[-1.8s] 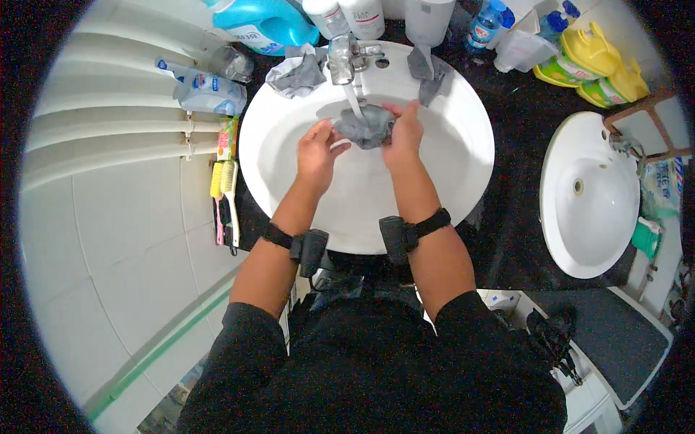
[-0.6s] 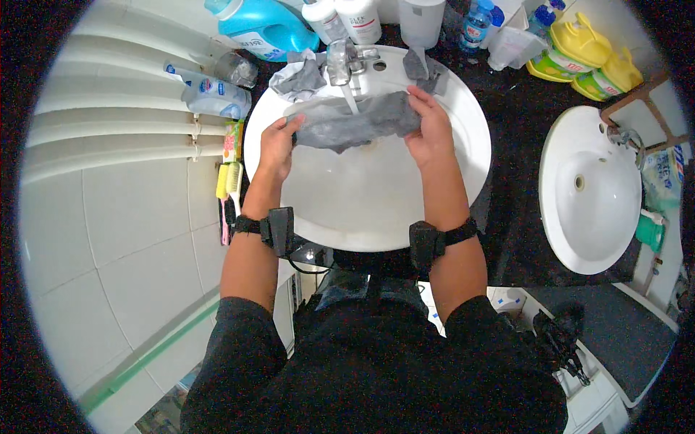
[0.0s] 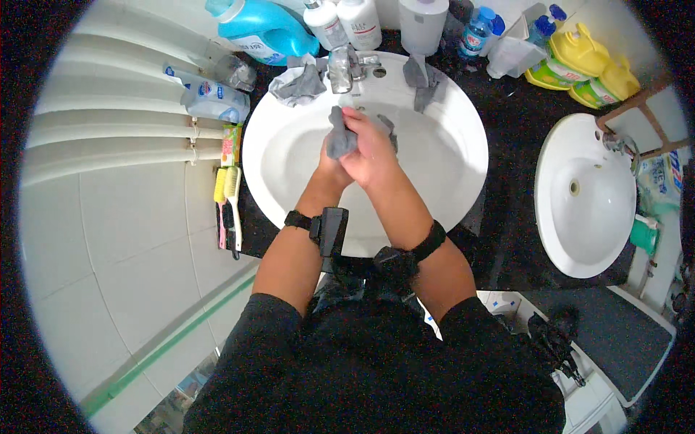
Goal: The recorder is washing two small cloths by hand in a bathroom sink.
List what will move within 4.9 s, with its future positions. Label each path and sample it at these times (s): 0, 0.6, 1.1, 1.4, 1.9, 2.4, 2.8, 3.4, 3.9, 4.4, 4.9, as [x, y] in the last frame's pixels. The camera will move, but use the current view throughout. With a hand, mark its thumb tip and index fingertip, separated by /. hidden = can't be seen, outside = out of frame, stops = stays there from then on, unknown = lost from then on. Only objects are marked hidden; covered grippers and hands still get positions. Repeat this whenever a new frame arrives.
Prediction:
small grey cloth: [343, 135] [339, 120] hidden hidden hidden [350, 135] [344, 131] [351, 140] [360, 145] [364, 137] [354, 168]
left hand: [342, 123]/[356, 121] [348, 122]/[364, 124] [351, 119]/[364, 122] [350, 120]/[359, 127] [352, 123]/[346, 129] [330, 124]/[331, 127] [323, 133]/[363, 135] [328, 114]/[338, 124] [335, 118]/[367, 113] [349, 110]/[365, 109] [356, 121]/[369, 124]
right hand: [352, 114]/[345, 108] [343, 122]/[345, 120] [341, 120]/[350, 122] [344, 117]/[340, 128] [363, 114]/[349, 123] [373, 115]/[370, 131] [359, 121]/[354, 106] [376, 140]/[372, 137] [373, 147]/[369, 142] [372, 137]/[378, 134] [347, 121]/[353, 118]

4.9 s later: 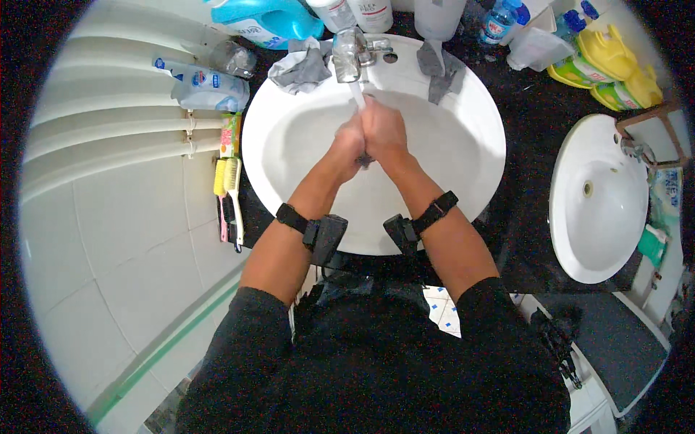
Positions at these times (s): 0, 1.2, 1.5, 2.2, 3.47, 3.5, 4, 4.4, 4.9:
small grey cloth: [364, 159] [363, 132] [367, 142] [358, 103] [494, 102] [494, 101] [491, 107] stops
small grey cloth: [440, 69] [440, 69] [440, 69] [440, 69] [440, 69] [440, 69] [413, 58] [361, 135] [359, 119]
left hand: [367, 110]/[381, 113] [330, 126]/[369, 131] [342, 102]/[368, 94] [367, 103]/[387, 105] [395, 143]/[399, 142] [392, 146]/[396, 146] [360, 126]/[371, 127] [336, 100]/[345, 99] [311, 101]/[340, 91]
right hand: [357, 110]/[364, 106] [384, 109]/[379, 102] [378, 136]/[376, 123] [353, 105]/[368, 89] [499, 84]/[502, 87] [492, 87]/[502, 86] [417, 71]/[429, 56] [386, 137]/[384, 115] [399, 112]/[392, 112]

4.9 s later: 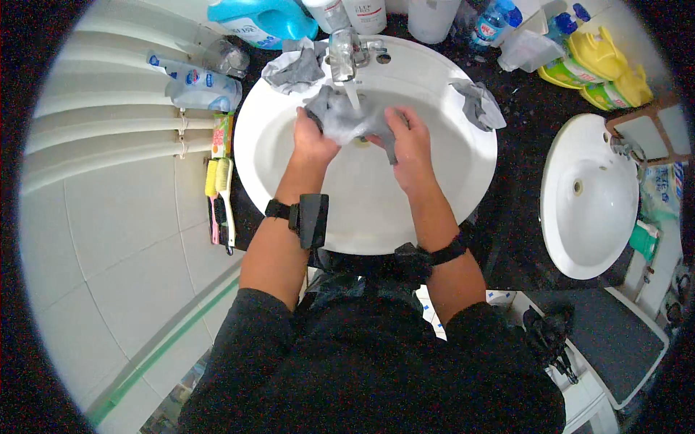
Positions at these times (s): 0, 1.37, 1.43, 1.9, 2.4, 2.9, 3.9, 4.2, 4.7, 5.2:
small grey cloth: [350, 119] hidden hidden [354, 124] [342, 114] [356, 152] [350, 133] [354, 143] [351, 128] [348, 114]
left hand: [302, 103]/[330, 92] [359, 122]/[361, 122] [362, 122]/[361, 124] [304, 113]/[326, 98] [336, 110]/[365, 111] [357, 110]/[369, 117] [326, 110]/[354, 106] [338, 103]/[365, 124] [346, 105]/[355, 112] [306, 105]/[323, 95]
right hand: [389, 112]/[382, 112] [351, 108]/[349, 111] [355, 106]/[354, 110] [404, 114]/[396, 132] [341, 119]/[353, 116] [355, 108]/[353, 114] [375, 114]/[370, 113] [344, 110]/[346, 116] [341, 103]/[338, 113] [404, 111]/[389, 110]

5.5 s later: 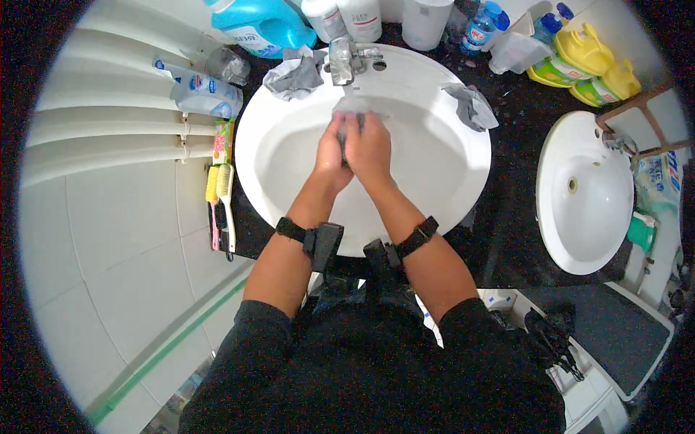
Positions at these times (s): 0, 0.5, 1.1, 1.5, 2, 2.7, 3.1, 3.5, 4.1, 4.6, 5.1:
small grey cloth: [346, 130] [345, 151] [384, 128] [411, 114] [445, 97] [449, 89] stops
small light grey cloth: [290, 77] [290, 77] [290, 77] [290, 77] [290, 66] [235, 60] [250, 128] [352, 143] [350, 122] [336, 122] hidden
left hand: [336, 115]/[361, 113] [336, 105]/[365, 122] [363, 141]/[370, 145] [311, 126]/[309, 120] [296, 73]/[287, 64] [214, 56]/[211, 58] [218, 73]/[217, 68] [335, 168]/[333, 150] [317, 105]/[332, 89] [334, 108]/[363, 113] [352, 108]/[367, 116]
right hand: [354, 116]/[363, 116] [330, 116]/[338, 127] [383, 120]/[372, 133] [461, 88]/[474, 75] [453, 117]/[453, 85] [381, 138]/[379, 105] [300, 115]/[311, 88] [376, 117]/[377, 97] [393, 127]/[393, 114] [335, 118]/[339, 110] [340, 115]/[353, 107]

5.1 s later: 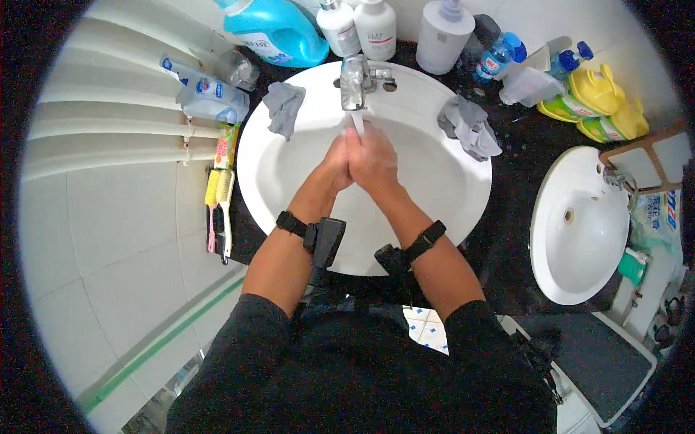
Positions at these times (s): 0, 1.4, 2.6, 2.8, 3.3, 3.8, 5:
small light grey cloth: hidden [359, 139] [355, 163] [360, 156] [373, 138] [353, 169] [440, 179]
left hand: [362, 126]/[376, 135] [343, 131]/[363, 131] [353, 129]/[372, 145] [361, 131]/[369, 135] [362, 149]/[370, 146] [346, 133]/[368, 155] [417, 168]/[412, 156]
right hand: [349, 133]/[362, 124] [363, 133]/[367, 131] [347, 135]/[345, 144] [352, 127]/[351, 137] [386, 126]/[376, 129] [348, 142]/[352, 148] [456, 179]/[459, 172]

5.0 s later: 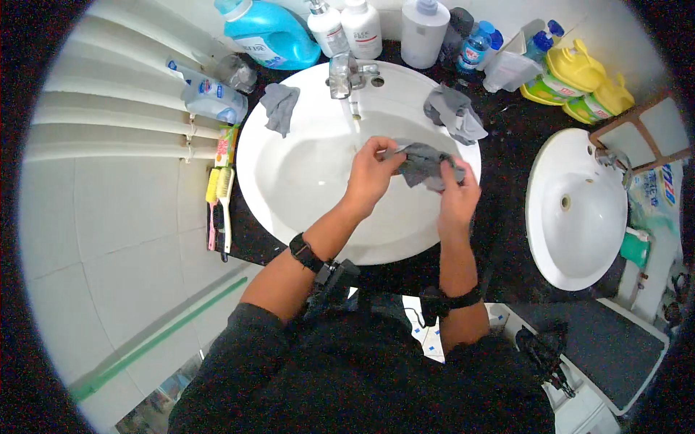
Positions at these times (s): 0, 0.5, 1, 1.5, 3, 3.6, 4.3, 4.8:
small light grey cloth: [425, 165] [464, 125] stops
small grey cloth: [279, 106] [279, 106] [275, 101] [354, 160] [351, 147] hidden hidden hidden
left hand: [401, 155]/[396, 145] [372, 165]/[377, 163] [277, 115]/[267, 102] [342, 176]/[341, 164] [336, 139]/[347, 126] [340, 139]/[358, 143] [346, 143]/[358, 154] [333, 148]/[354, 158]
right hand: [440, 164]/[443, 158] [458, 133]/[472, 110] [412, 179]/[417, 158] [369, 152]/[366, 149] [381, 169]/[388, 176] [340, 143]/[351, 139] [347, 136]/[342, 142] [333, 146]/[334, 155]

